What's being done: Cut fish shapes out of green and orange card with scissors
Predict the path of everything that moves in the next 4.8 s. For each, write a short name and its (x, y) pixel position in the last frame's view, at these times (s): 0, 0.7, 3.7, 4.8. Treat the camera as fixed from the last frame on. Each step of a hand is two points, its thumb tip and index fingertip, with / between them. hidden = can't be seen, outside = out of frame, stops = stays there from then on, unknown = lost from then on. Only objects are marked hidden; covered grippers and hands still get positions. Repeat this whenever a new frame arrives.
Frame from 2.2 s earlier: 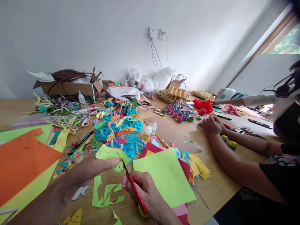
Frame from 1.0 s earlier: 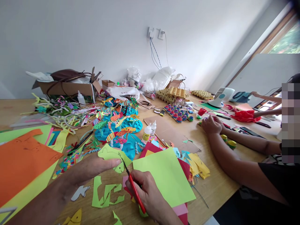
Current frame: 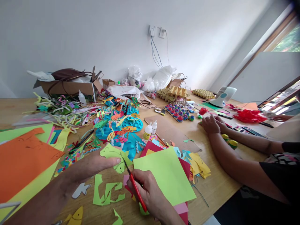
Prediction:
green card piece with fish outline: (116, 156) (117, 156) (120, 161) hidden
left hand: (122, 159)/(128, 151) (123, 157)/(126, 155) (127, 159)/(126, 159) unknown

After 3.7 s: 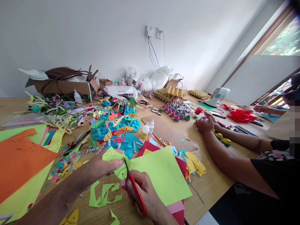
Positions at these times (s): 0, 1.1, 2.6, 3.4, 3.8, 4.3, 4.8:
red-handled scissors: (133, 184) (132, 185) (137, 168) (138, 137) (128, 134) (127, 136) (123, 170)
green card piece with fish outline: (117, 161) hidden (106, 167) (116, 138) (103, 135) (101, 134) (101, 136)
right hand: (124, 178)/(131, 195) (123, 182)/(130, 195) (119, 178)/(126, 171) (122, 137)/(129, 134) (112, 134)/(119, 131) (113, 134)/(117, 134) (115, 172)/(124, 184)

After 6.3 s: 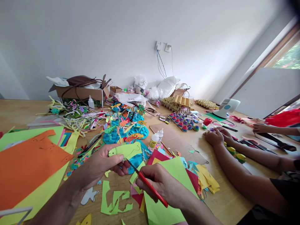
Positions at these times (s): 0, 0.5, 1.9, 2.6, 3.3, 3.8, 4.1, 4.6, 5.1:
green card piece with fish outline: (126, 151) (128, 153) (129, 156) (131, 150) (130, 151) (129, 154) stops
left hand: (129, 156)/(131, 157) (129, 158)/(131, 161) (127, 159)/(131, 156) (132, 155)/(132, 155) (133, 154)/(131, 150) (135, 154)/(129, 162) (136, 154)/(133, 157) (136, 153)/(133, 157) (134, 153)/(135, 152)
right hand: (135, 181)/(146, 191) (136, 183)/(151, 190) (135, 184)/(153, 190) (135, 175)/(139, 189) (137, 172)/(133, 188) (138, 170)/(132, 185) (138, 170)/(131, 185) (138, 170)/(131, 186) (136, 172)/(131, 187)

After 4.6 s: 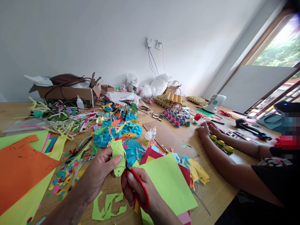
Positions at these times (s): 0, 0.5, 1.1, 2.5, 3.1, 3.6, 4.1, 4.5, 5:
green card piece with fish outline: (119, 157) (118, 158) (118, 159) (118, 160) (119, 161) (119, 162) (120, 163) (120, 164) (118, 166)
left hand: (125, 155)/(123, 159) (124, 155)/(126, 153) (123, 156)/(125, 156) (125, 157)/(116, 166) (124, 157)/(125, 161) (125, 158)/(123, 164) (125, 158)/(120, 167) stops
right hand: (127, 172)/(122, 188) (126, 175)/(122, 190) (128, 175)/(122, 190) (126, 175)/(126, 191) (127, 177)/(126, 193) (126, 177)/(126, 194) (126, 178)/(125, 192) (124, 178)/(126, 193) (121, 181)/(128, 195)

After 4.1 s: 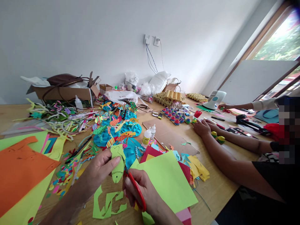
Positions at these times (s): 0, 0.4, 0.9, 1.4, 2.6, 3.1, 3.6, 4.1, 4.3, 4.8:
red-handled scissors: (133, 183) (132, 183) (132, 184) (131, 185) (129, 185) (129, 184) (128, 185) (129, 184) (129, 184) (134, 189)
green card piece with fish outline: (118, 162) (118, 164) (116, 165) (114, 169) hidden (112, 171) (112, 171) (114, 171) (113, 171) (124, 169)
right hand: (125, 177)/(124, 191) (123, 177)/(125, 192) (120, 180)/(127, 193) (122, 185)/(132, 193) (118, 184)/(133, 191) (118, 184)/(133, 191) (118, 184)/(134, 191) (121, 182)/(132, 191) (121, 183)/(132, 192) (119, 176)/(122, 193)

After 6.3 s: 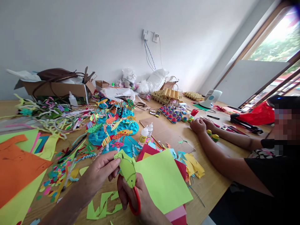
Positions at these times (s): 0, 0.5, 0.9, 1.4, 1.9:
green card piece with fish outline: (127, 167) (128, 167) (126, 169) (126, 172) (124, 175)
left hand: (123, 159)/(119, 169) (123, 158)/(119, 168) (122, 158)/(117, 169) (123, 159)/(117, 171) (122, 159)/(113, 171)
right hand: (120, 175)/(121, 196) (122, 176)/(119, 193) (118, 177)/(124, 199) (117, 178)/(115, 199) (118, 181)/(114, 200)

